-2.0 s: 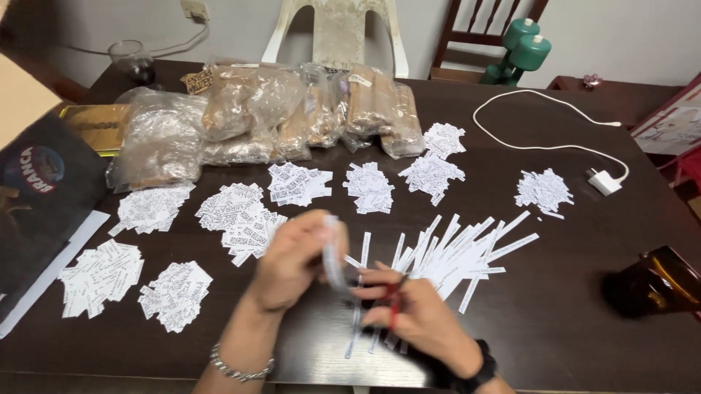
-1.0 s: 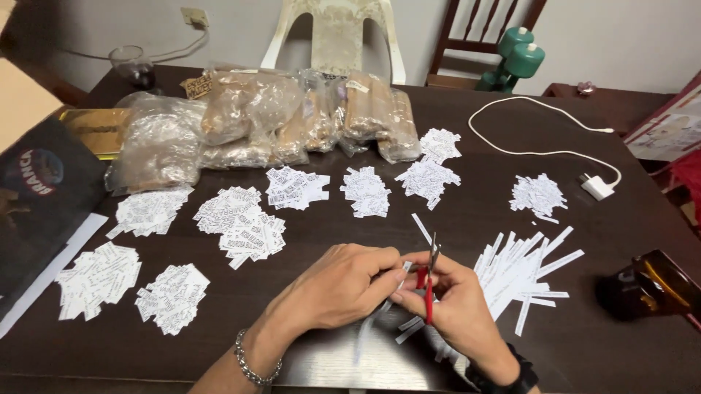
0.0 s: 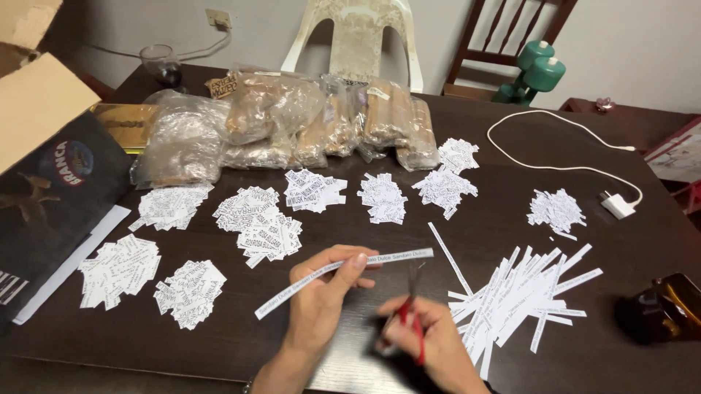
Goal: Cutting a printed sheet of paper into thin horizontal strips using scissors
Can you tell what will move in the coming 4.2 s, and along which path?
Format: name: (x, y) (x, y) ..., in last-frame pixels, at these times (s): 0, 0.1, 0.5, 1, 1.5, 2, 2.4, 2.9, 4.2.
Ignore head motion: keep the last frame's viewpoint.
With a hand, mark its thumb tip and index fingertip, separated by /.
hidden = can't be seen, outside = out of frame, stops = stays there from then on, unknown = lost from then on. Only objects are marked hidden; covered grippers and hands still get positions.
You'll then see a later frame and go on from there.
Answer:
red-handled scissors: (411, 310) (398, 326) (393, 319) (408, 315) (440, 291) (385, 322) (384, 322) (429, 297) (389, 323)
printed paper strip: (342, 266) (343, 267) (354, 285) (331, 290) (338, 282) (356, 286) (358, 288) (343, 296) (377, 289)
left hand: (363, 257)/(375, 256) (370, 259)/(378, 260) (381, 280)/(384, 286) (376, 278)/(385, 279) (356, 279)/(365, 278) (373, 284)/(375, 288) (374, 285)/(377, 294) stops
right hand: (385, 327)/(378, 313) (369, 351)/(367, 330) (367, 339)/(358, 321) (382, 313)/(379, 308) (405, 294)/(411, 278) (358, 343)/(353, 331) (358, 339)/(353, 333) (391, 298)/(398, 282) (362, 340)/(358, 335)

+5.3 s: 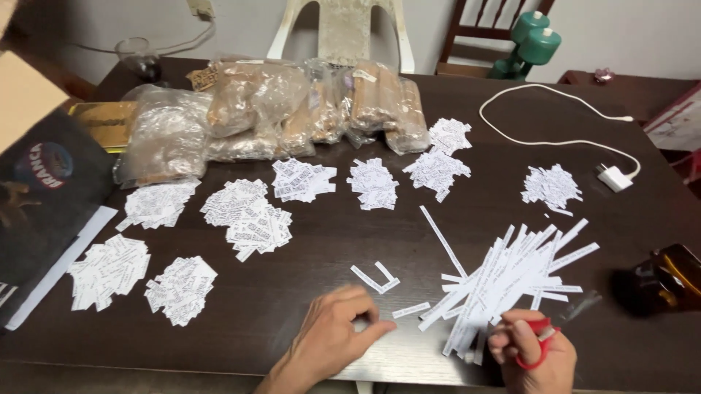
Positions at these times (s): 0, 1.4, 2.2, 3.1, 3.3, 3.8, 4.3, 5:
red-handled scissors: (548, 331) (463, 339) (456, 287) (379, 330) (376, 329) (379, 326) (421, 295) (377, 326)
printed paper strip: hidden (440, 330) (348, 307) (308, 281) (327, 289) (308, 291) (320, 298) (339, 292)
left hand: (393, 324)/(368, 326) (417, 361)/(415, 362) (356, 374)/outside (343, 277)/(353, 277) (358, 289)/(364, 293) (358, 289)/(368, 294) (360, 302)/(365, 297) (358, 292)/(369, 298)
right hand: (515, 320)/(506, 315) (422, 343)/(418, 323) (414, 283)/(422, 271) (352, 359)/(347, 342) (349, 353)/(347, 338) (351, 337)/(355, 344) (380, 302)/(391, 277) (354, 347)/(350, 338)

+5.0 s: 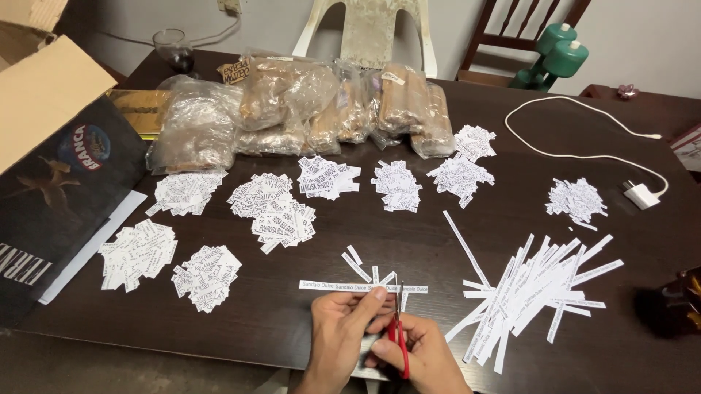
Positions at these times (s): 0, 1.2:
left hand: (383, 290)/(393, 296) (364, 279)/(370, 278)

